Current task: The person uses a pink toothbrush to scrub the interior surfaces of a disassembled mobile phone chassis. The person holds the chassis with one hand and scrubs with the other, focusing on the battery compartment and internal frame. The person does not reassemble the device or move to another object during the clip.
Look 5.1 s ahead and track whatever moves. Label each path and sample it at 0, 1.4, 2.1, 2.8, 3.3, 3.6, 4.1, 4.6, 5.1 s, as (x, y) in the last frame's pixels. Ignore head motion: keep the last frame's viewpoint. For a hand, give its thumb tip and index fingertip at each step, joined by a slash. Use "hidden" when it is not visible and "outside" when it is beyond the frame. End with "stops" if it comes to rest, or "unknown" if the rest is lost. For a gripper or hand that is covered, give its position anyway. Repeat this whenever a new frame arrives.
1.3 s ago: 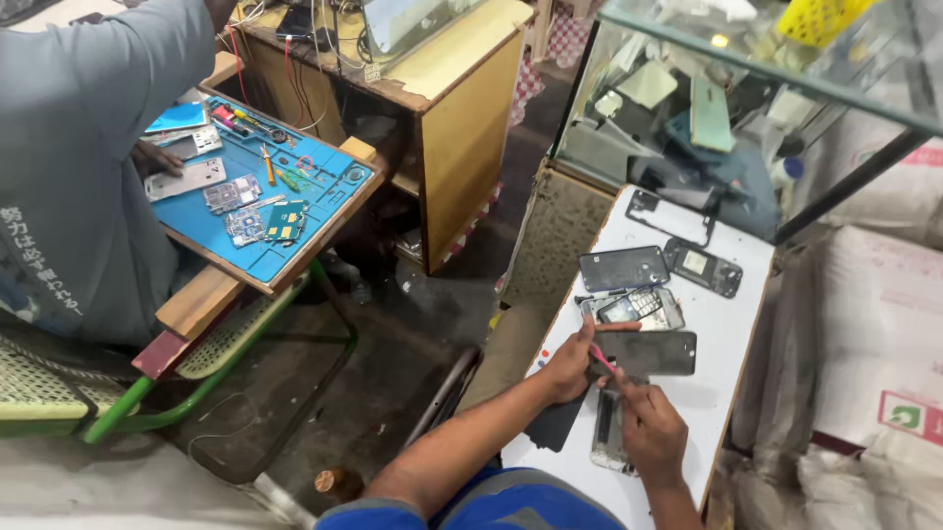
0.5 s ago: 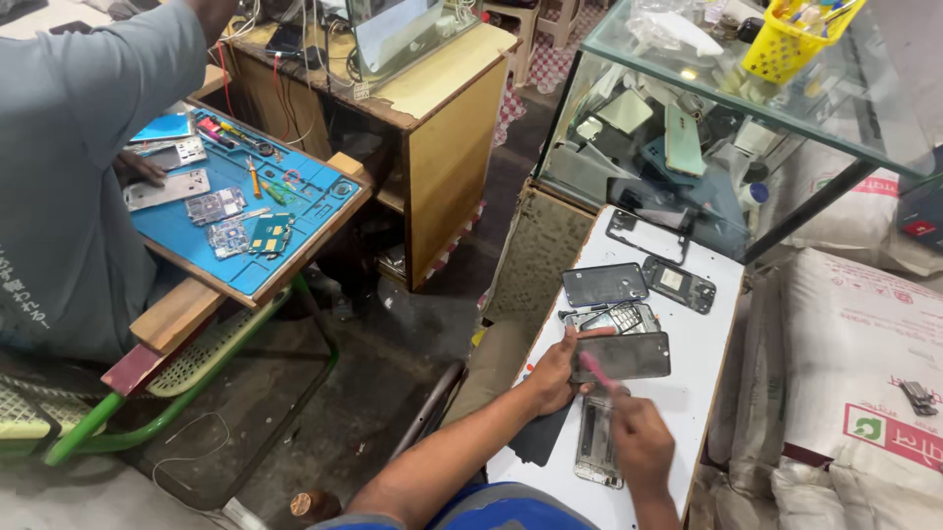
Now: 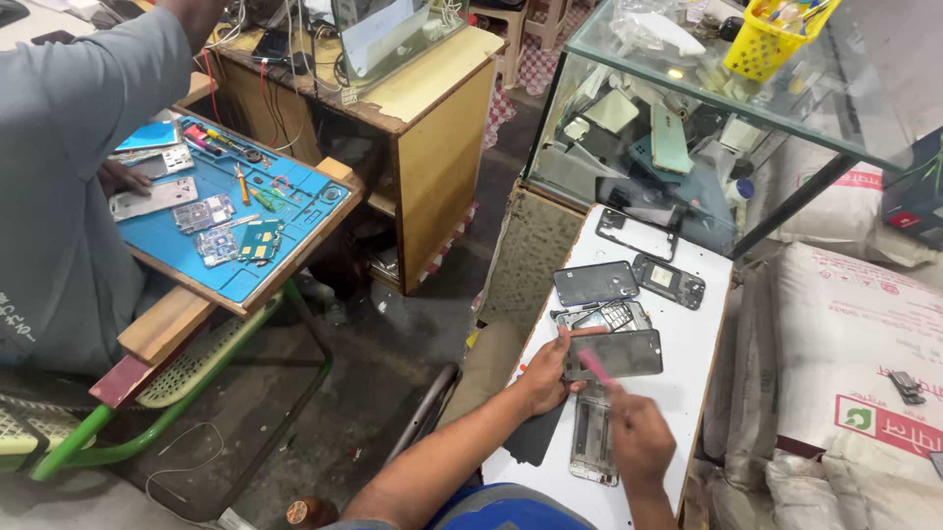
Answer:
pink toothbrush: (601, 374) (614, 371) (594, 380) (655, 352) (659, 358) (654, 363) (613, 361) (656, 355) (646, 349)
dark gray phone chassis: (614, 355) (609, 347) (610, 344) (607, 351) (615, 362) (601, 343) (609, 356) (608, 356) (593, 336)
left hand: (560, 324)/(604, 334) (558, 326)/(599, 328) (556, 322)/(594, 324) (565, 331)/(597, 333) (565, 339)/(598, 342) (551, 328)/(582, 324) (565, 337)/(595, 339) (565, 338)/(594, 338) (549, 325)/(578, 318)
right hand: (618, 394)/(623, 395) (613, 401)/(616, 386) (613, 399)/(617, 393) (662, 377)/(669, 364) (664, 374)/(668, 373) (662, 384)/(665, 379) (633, 381)/(635, 375) (652, 377)/(657, 364) (651, 376)/(656, 365)

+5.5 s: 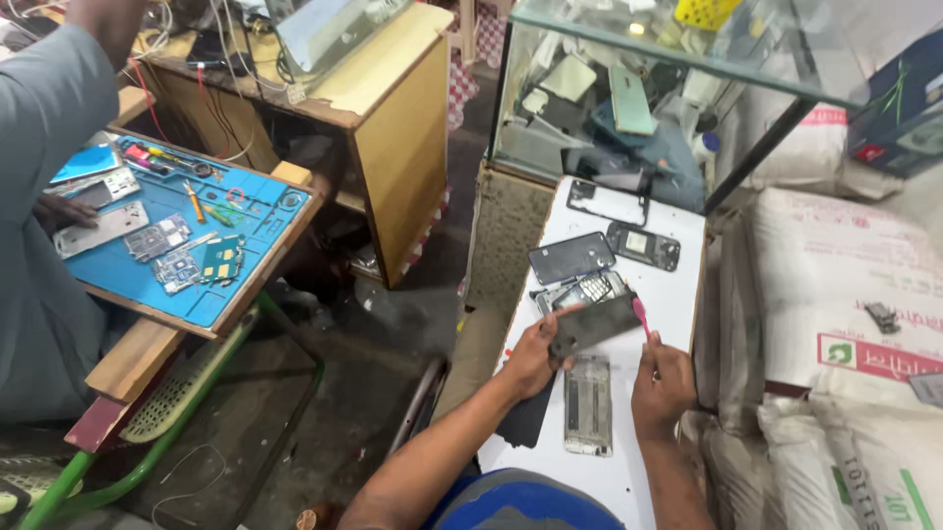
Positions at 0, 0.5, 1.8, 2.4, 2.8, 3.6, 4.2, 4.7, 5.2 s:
pink toothbrush: (644, 321) (587, 348) (571, 351) (571, 352) (586, 347) (610, 335) (619, 332) (581, 354) (597, 349)
right hand: (647, 346)/(651, 339) (609, 363)/(613, 361) (590, 374)/(587, 353) (589, 375)/(586, 352) (605, 360)/(607, 351) (610, 359)/(611, 349) (617, 356)/(618, 350) (604, 365)/(607, 359) (608, 369)/(609, 366)

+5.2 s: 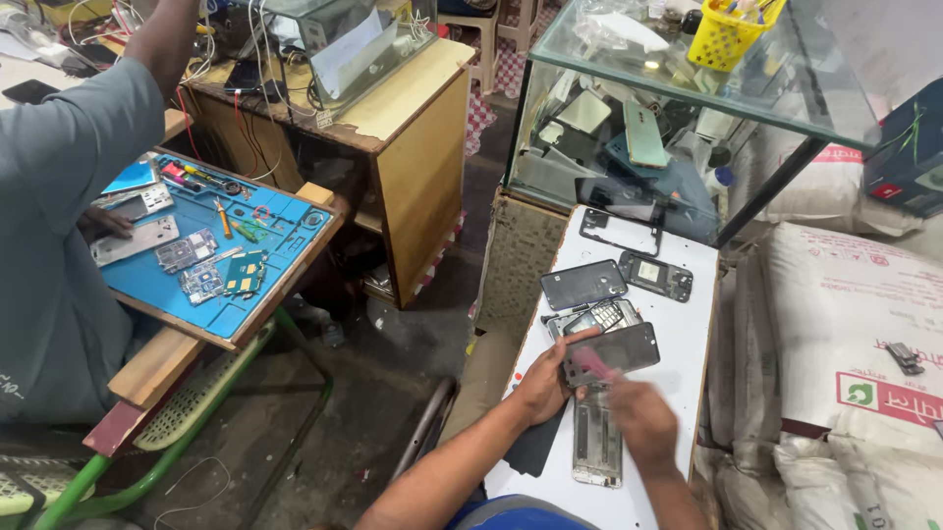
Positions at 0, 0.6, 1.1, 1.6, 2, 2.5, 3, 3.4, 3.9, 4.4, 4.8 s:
pink toothbrush: (601, 370) (651, 352) (660, 352) (631, 355) (611, 362) (612, 357) (600, 365) (619, 355) (591, 370) stops
right hand: (612, 390)/(613, 387) (640, 374)/(640, 376) (658, 373)/(666, 359) (625, 378)/(629, 381) (620, 380)/(624, 377) (621, 382)/(623, 374) (611, 383)/(616, 381) (620, 380)/(624, 374) (608, 390)/(607, 368) (606, 388)/(607, 376) (609, 386)/(611, 366)

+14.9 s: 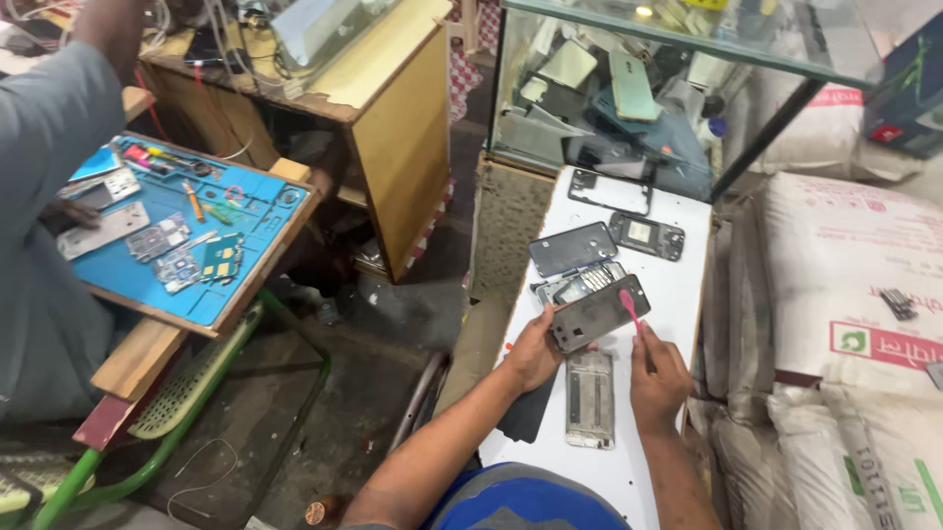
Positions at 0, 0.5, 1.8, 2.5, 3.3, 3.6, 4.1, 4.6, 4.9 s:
pink toothbrush: (634, 314) (563, 332) (617, 329) (599, 336) (592, 337) (583, 345) (642, 324) (592, 346) (605, 345)
dark gray phone chassis: (600, 312) (593, 307) (608, 323) (609, 321) (609, 322) (612, 323) (609, 328) stops
left hand: (545, 303)/(584, 306) (535, 295)/(573, 296) (552, 312)/(585, 326) (557, 312)/(589, 318) (557, 314)/(587, 313) (561, 314)/(589, 313) (558, 321)/(586, 319) (555, 324)/(579, 320) (557, 325)/(586, 325)
right hand: (623, 346)/(626, 340) (597, 341)/(587, 330) (616, 349)/(617, 350) (609, 354)/(613, 356) (609, 353)/(610, 348) (610, 358)/(608, 351) (637, 346)/(634, 339) (624, 361)/(619, 355) (627, 357)/(628, 339)

